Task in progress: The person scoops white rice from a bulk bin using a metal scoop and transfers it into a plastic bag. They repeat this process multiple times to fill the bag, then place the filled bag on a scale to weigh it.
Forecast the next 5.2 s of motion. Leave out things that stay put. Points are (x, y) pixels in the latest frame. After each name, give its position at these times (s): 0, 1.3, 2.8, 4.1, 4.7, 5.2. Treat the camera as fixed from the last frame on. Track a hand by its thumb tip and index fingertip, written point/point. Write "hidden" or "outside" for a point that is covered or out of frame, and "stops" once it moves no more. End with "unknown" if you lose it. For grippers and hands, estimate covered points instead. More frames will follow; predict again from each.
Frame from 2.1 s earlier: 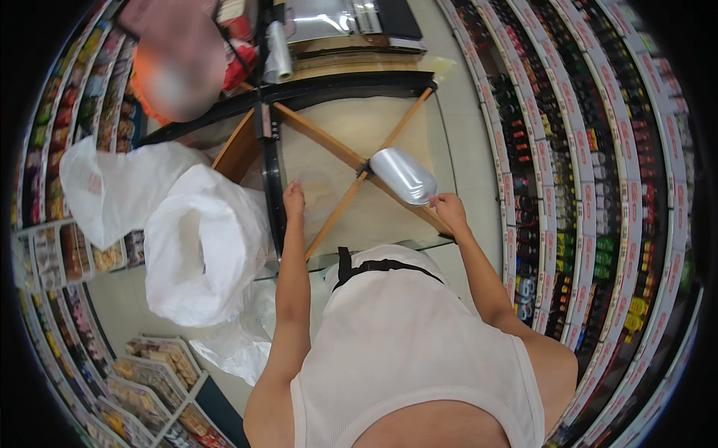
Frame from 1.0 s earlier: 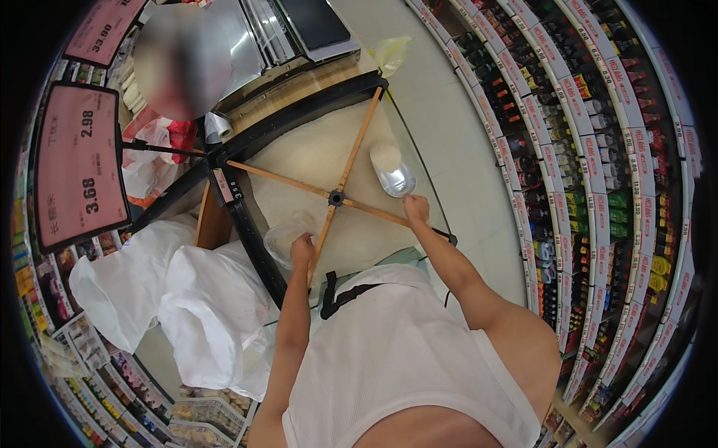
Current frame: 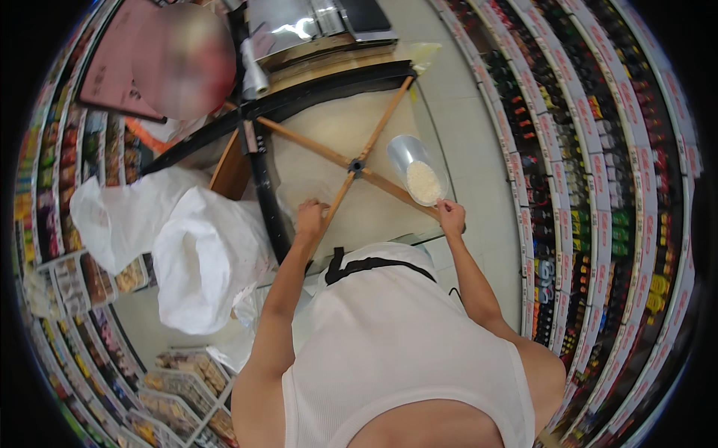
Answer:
metal scoop: (415, 170) (413, 170) (420, 170) (411, 170) (403, 145) (415, 151)
left hand: (319, 214)/(324, 205) (292, 206)/(297, 205) (282, 199)/(287, 195) (288, 205)/(290, 198) (287, 219)/(289, 215) (286, 214)/(288, 208)
right hand: (437, 200)/(438, 207) (431, 194)/(430, 204) (439, 199)/(438, 203) (432, 189)/(435, 196) (407, 159)/(410, 168) (425, 178)/(422, 183)

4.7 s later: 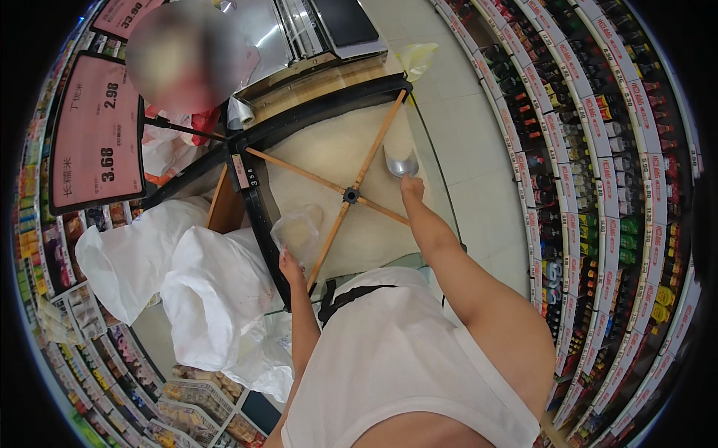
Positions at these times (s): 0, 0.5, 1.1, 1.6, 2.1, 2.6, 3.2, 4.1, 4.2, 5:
metal scoop: (401, 160) (413, 169) (397, 189) (312, 234) (377, 205) (409, 162) (407, 159) (344, 227) (334, 231) (427, 201)
right hand: (405, 176)/(409, 183) (424, 197)/(422, 202) (420, 218)/(423, 222) (338, 228)/(348, 225) (409, 220)/(416, 223) (418, 178)/(420, 184) (419, 188)/(417, 192) (379, 230)/(388, 227) (367, 230)/(376, 226) (449, 216)/(457, 217)

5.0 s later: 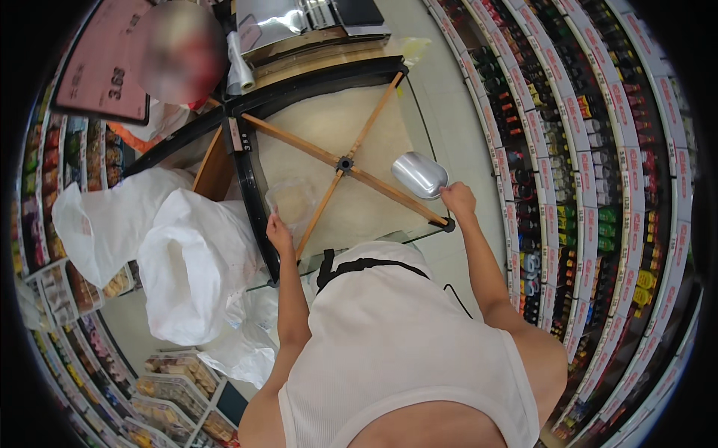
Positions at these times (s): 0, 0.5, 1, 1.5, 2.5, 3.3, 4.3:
metal scoop: (420, 176) (387, 165) (408, 170) (416, 157) (362, 175) (389, 163) (411, 162)
right hand: (441, 190)/(448, 193) (398, 175)/(402, 180) (427, 195)/(427, 199) (431, 189)/(429, 194) (396, 184)/(403, 187) (396, 173)/(400, 178) (433, 194)/(430, 197)

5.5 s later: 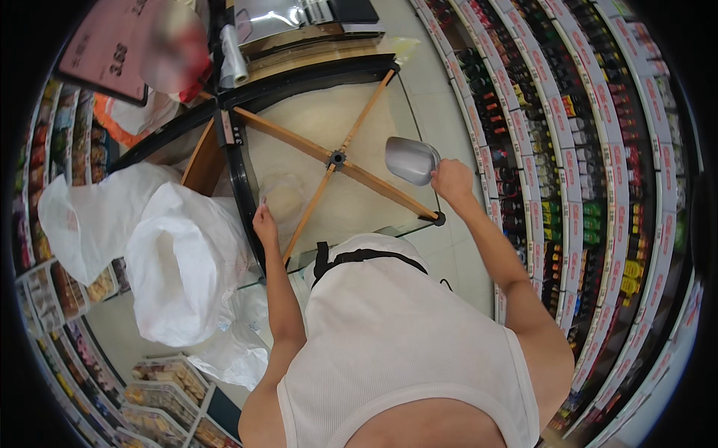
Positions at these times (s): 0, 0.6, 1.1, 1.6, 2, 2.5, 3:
metal scoop: (412, 160) (406, 185) (382, 154) (409, 185) (398, 189) (391, 176) (409, 181)
right hand: (435, 174)/(443, 175) (411, 182)/(415, 183) (399, 152)/(401, 158) (414, 184)/(417, 181) (399, 183)/(401, 185) (402, 169)/(403, 170) (415, 173)/(419, 170)

